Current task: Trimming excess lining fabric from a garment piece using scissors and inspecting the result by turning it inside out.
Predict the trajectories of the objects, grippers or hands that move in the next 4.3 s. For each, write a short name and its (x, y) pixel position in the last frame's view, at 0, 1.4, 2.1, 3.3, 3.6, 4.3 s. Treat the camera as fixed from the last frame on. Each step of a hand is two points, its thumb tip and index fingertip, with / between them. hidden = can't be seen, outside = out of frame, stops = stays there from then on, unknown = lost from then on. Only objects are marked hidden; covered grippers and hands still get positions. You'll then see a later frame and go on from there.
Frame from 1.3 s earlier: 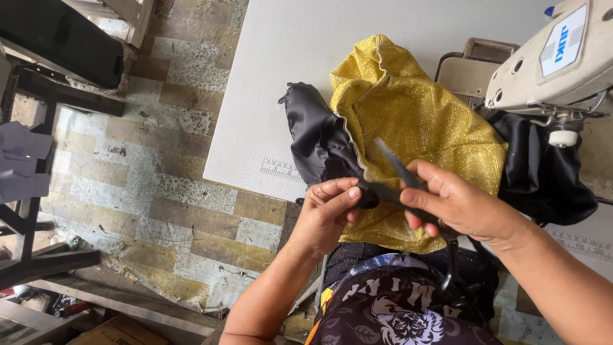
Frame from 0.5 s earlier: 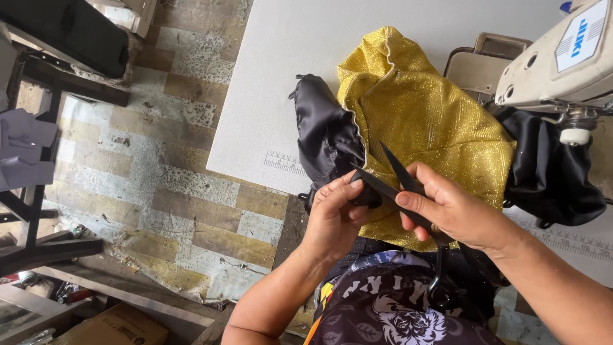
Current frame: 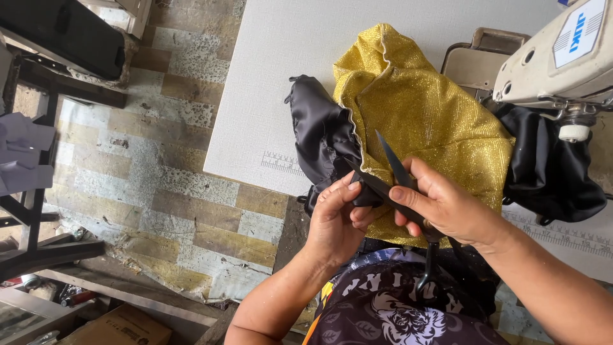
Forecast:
black tailor scissors: (417, 206) (410, 227) (411, 200) (413, 159) (420, 163) (404, 205)
gold glitter garment piece: (421, 127) (421, 127) (421, 127) (407, 140) (411, 139) (417, 134)
black satin lining piece: (324, 142) (317, 136) (328, 144) (312, 143) (310, 138) (326, 152)
left hand: (359, 187)/(368, 167) (366, 159)/(358, 163) (358, 172)/(360, 173) (332, 175)/(332, 170) (356, 166)/(343, 163) (355, 171)/(355, 169)
right hand: (390, 190)/(387, 185) (400, 215)/(394, 214) (384, 180)/(384, 174) (380, 164)/(397, 129) (385, 168)/(404, 131) (377, 178)/(374, 175)

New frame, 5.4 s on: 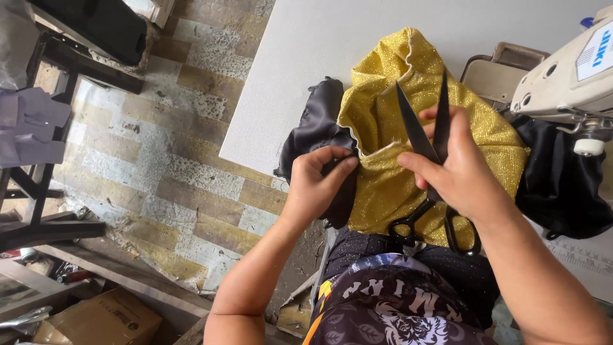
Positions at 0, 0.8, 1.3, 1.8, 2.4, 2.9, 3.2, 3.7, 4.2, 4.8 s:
black tailor scissors: (434, 168) (424, 202) (453, 182) (445, 166) (453, 205) (432, 207) (425, 199) (435, 167) (446, 169) (421, 205)
gold glitter garment piece: (426, 136) (437, 133) (437, 133) (433, 137) (440, 134) (440, 134) (440, 134) (430, 138) (428, 143) (435, 140)
black satin lining piece: (319, 142) (340, 153) (338, 155) (327, 144) (332, 145) (345, 154) (345, 154) (334, 164) (311, 153) (338, 163)
left hand: (354, 159)/(352, 158) (375, 157)/(378, 152) (363, 166)/(365, 164) (374, 171)/(356, 155) (383, 155)/(375, 158) (384, 167)/(382, 170) (385, 170)/(384, 172) (349, 164)/(354, 166) (363, 168)/(350, 164) (379, 168)/(379, 174)
right hand: (405, 156)/(426, 124) (404, 179)/(400, 171) (439, 164)/(448, 145) (410, 163)/(429, 124) (434, 187)/(437, 174) (407, 181)/(403, 173) (402, 176)/(395, 169) (397, 167)/(415, 114) (406, 166)/(423, 120) (399, 191)/(396, 182)

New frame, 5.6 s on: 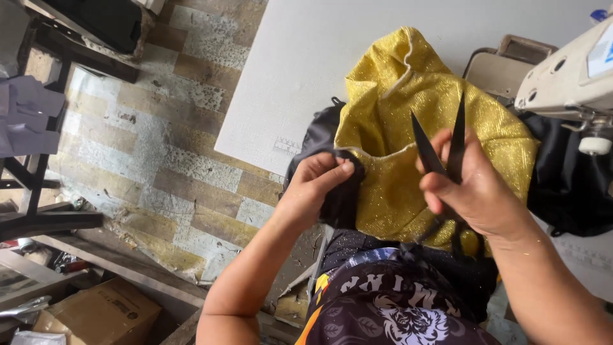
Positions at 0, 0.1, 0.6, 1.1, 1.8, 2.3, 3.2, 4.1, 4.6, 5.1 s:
black tailor scissors: (448, 188) (432, 173) (422, 166) (405, 208) (412, 196) (427, 172) (447, 160) (445, 186) (446, 195) (466, 177)
gold glitter garment piece: (436, 136) (436, 136) (438, 142) (439, 135) (439, 135) (439, 135) (411, 166) (403, 153) stops
black satin lining piece: (328, 161) (322, 155) (325, 162) (338, 160) (343, 163) (336, 163) (328, 147) (349, 168) (354, 170) (350, 167)
left hand: (350, 167)/(346, 174) (349, 163)/(347, 169) (364, 168)/(349, 165) (371, 160)/(367, 160) (370, 161)/(369, 165) (354, 164)/(355, 170) (379, 165)/(375, 159) (390, 158)/(395, 159) (396, 160)/(403, 154) (381, 158)/(384, 161)
right hand: (422, 180)/(432, 146) (395, 181)/(411, 117) (385, 163)/(396, 124) (389, 200)/(386, 190) (387, 177)/(383, 171) (387, 180)/(400, 130) (417, 153)/(427, 123) (432, 171)/(428, 164) (433, 176)/(423, 157) (442, 167)/(457, 145)

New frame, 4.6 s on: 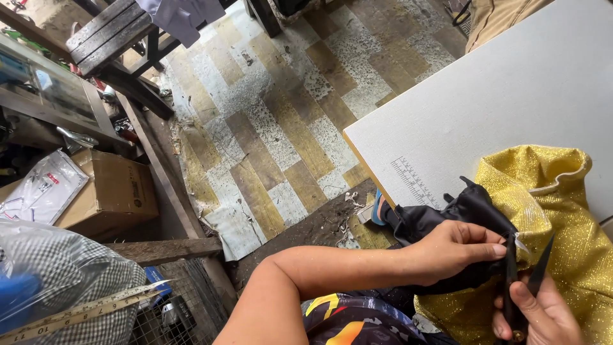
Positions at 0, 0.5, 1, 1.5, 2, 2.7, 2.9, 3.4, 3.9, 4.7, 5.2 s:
black tailor scissors: (517, 311) (561, 310) (551, 299) (577, 311) (512, 296) (539, 302) (539, 299) (548, 305) (553, 297) (548, 311) (561, 308)
gold glitter garment piece: (546, 249) (546, 249) (541, 261) (529, 261) (557, 262) (557, 262) (557, 262) (557, 262) (557, 262) (557, 262) (567, 264)
black satin lining piece: (452, 230) (459, 226) (446, 223) (444, 224) (459, 236) (461, 229) (461, 229) (453, 223) (461, 222) (472, 227) (473, 235)
left hand: (503, 249)/(510, 248) (498, 238)/(496, 243) (493, 251)/(491, 241) (514, 249)/(511, 234) (503, 251)/(500, 252) (490, 251)/(492, 251) (489, 251)/(491, 252) (474, 241)/(473, 241) (502, 260)/(491, 255) (507, 262)/(508, 255) (478, 256)/(487, 246)
right hand: (517, 286)/(514, 264) (542, 285)/(571, 277) (513, 274)/(549, 257) (540, 282)/(561, 279) (508, 268)/(498, 262) (522, 269)/(505, 267) (521, 271)/(503, 268) (537, 272)/(526, 260) (542, 264)/(520, 262) (527, 277)/(513, 271) (550, 272)/(538, 250)

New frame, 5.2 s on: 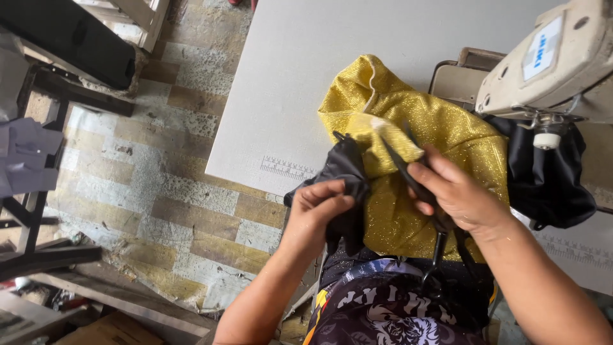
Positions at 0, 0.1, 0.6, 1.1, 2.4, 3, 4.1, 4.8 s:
black tailor scissors: (429, 194) (438, 197) outside outside stops
gold glitter garment piece: (421, 149) (421, 164) (421, 164) (421, 164) (421, 164) (421, 164) (434, 181) (405, 166)
black satin lining piece: (340, 187) (335, 188) (303, 183) (322, 195) (490, 257) (524, 292) (514, 289) (528, 283)
left hand: (355, 199)/(355, 186) (347, 193)/(348, 174) (283, 178)/(285, 150) (263, 208)/(290, 146) (473, 270)/(463, 249) (476, 316)/(451, 305) (416, 139)/(417, 131) (359, 217)/(372, 193)
right hand: (409, 170)/(398, 154) (424, 179)/(417, 175) (597, 183)/(588, 186) (590, 189)/(586, 183) (569, 317)/(542, 288) (591, 306)/(576, 279) (486, 267)/(522, 270) (513, 252)/(557, 268)

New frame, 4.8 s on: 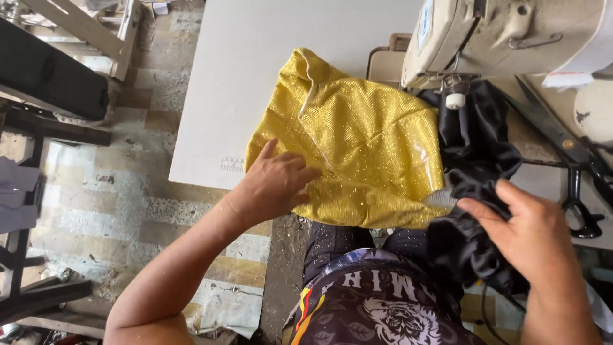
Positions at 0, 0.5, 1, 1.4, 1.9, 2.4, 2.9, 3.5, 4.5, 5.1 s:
gold glitter garment piece: (352, 146) (343, 152) (344, 160) (322, 161) (352, 127) (329, 113) stops
black satin lining piece: (474, 235) (439, 201) (412, 213) (583, 281) outside (488, 190) (428, 199) (420, 173) (449, 175) (425, 166)
left hand: (314, 198)/(323, 173) (237, 150)/(229, 145) (272, 216)/(277, 211) (170, 64)/(168, 56) (369, 173)/(377, 133) (436, 214)/(444, 193) (395, 146)/(452, 199) (358, 136)/(394, 138) (370, 143)/(394, 121) (354, 123)/(364, 103)
right hand: (457, 209)/(496, 216) (412, 188)/(439, 178) (384, 183)/(389, 169) (550, 214)/(542, 188) outside (569, 242)/(530, 163) (499, 191)/(486, 148) (475, 148)/(474, 133) (579, 135)/(543, 142) (493, 101)/(493, 89)

